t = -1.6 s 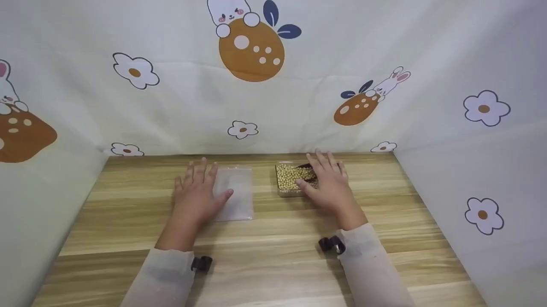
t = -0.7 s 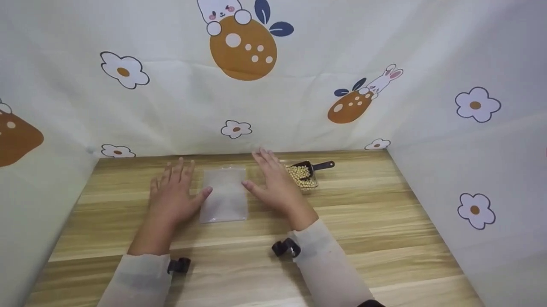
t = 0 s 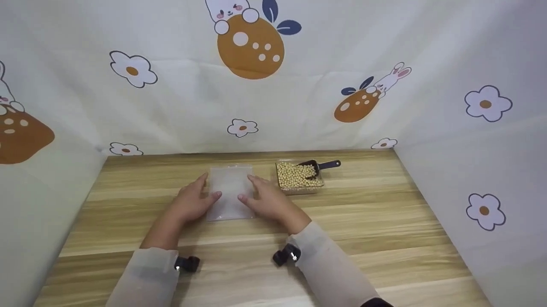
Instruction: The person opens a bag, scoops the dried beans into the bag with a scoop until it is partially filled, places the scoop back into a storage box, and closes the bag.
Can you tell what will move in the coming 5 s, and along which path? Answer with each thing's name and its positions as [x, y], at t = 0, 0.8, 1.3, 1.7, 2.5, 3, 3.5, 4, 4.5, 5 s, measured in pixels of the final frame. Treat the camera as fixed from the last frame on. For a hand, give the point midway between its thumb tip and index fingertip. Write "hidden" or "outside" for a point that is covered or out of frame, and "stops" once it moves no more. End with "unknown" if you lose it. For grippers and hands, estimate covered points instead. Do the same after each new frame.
clear plastic zip bag: [231, 192] [231, 191] [229, 187] [232, 185] [248, 180] [261, 180] [260, 184] [266, 187] [258, 188] [258, 191]
left hand: [210, 185] [208, 183] [200, 176] [204, 175] [221, 163] [236, 161] [234, 159] [251, 163] [254, 164] [256, 166]
right hand: [240, 187] [244, 184] [248, 175] [252, 170] [268, 171] [279, 176] [277, 176] [278, 165] [266, 162] [262, 165]

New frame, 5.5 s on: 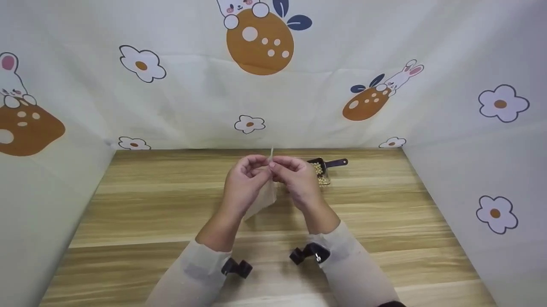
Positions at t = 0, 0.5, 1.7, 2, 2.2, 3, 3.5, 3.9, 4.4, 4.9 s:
clear plastic zip bag: [266, 188] [265, 186] [265, 181] [264, 181] [265, 179] [259, 182] [267, 183] [269, 182] [272, 178] [272, 174]
left hand: [267, 166] [266, 168] [263, 170] [261, 169] [259, 170] [250, 166] [259, 170] [264, 173] [268, 174] [264, 170]
right hand: [267, 164] [266, 168] [270, 167] [273, 167] [275, 166] [288, 166] [285, 163] stops

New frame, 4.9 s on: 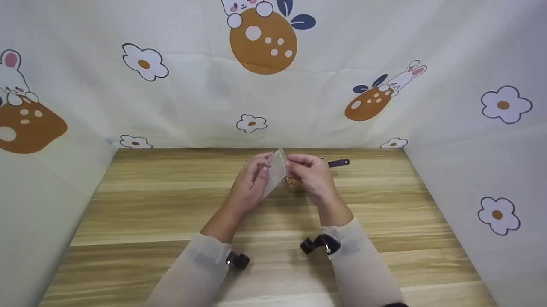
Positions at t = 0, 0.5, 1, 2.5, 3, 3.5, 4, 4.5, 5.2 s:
black plastic scoop: [336, 163] [336, 163] [336, 163] [336, 163] [321, 165] stops
right hand: [283, 163] [283, 164] [285, 162] [344, 152] [335, 158] [326, 164] stops

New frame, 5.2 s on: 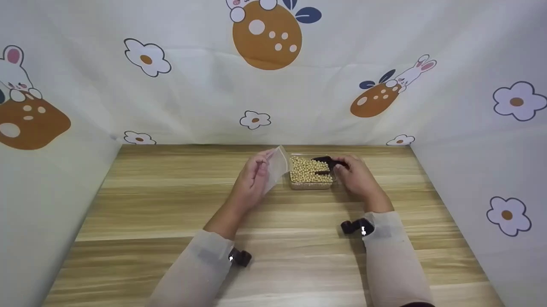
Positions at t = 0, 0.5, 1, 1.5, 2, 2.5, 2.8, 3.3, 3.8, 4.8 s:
clear plastic zip bag: [274, 170] [275, 170] [274, 169] [273, 169] [273, 169] [271, 172] stops
black plastic scoop: [326, 165] [325, 164] [325, 160] [323, 155] [314, 153] [296, 151] [289, 150] [287, 153] [288, 152] [323, 154]
left hand: [264, 167] [264, 167] [264, 167] [263, 166] [263, 166] [262, 165] [260, 163] stops
right hand: [332, 164] [334, 163] [333, 162] [331, 156] [325, 153] [307, 150] [300, 147] [296, 148] [299, 148] [334, 156]

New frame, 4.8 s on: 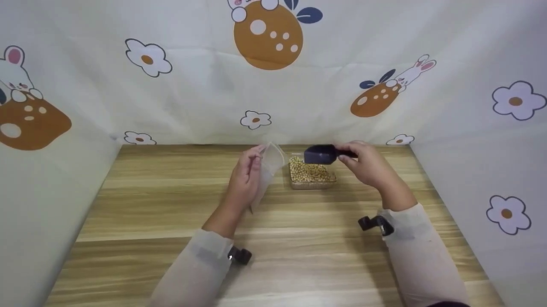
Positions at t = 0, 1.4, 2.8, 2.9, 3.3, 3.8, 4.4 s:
black plastic scoop: [324, 153] [331, 168] [324, 172] stops
right hand: [334, 155] [339, 166] [330, 171] [329, 172] [326, 173] stops

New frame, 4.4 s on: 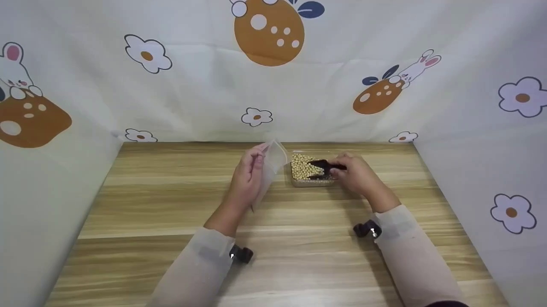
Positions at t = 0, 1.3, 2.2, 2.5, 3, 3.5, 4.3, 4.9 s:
black plastic scoop: [322, 168] [328, 160] [318, 146] [303, 144] [294, 145] [294, 145] [320, 145] [333, 150]
right hand: [326, 170] [337, 163] [328, 148] [315, 145] [304, 142] [303, 142] [331, 144] [341, 150]

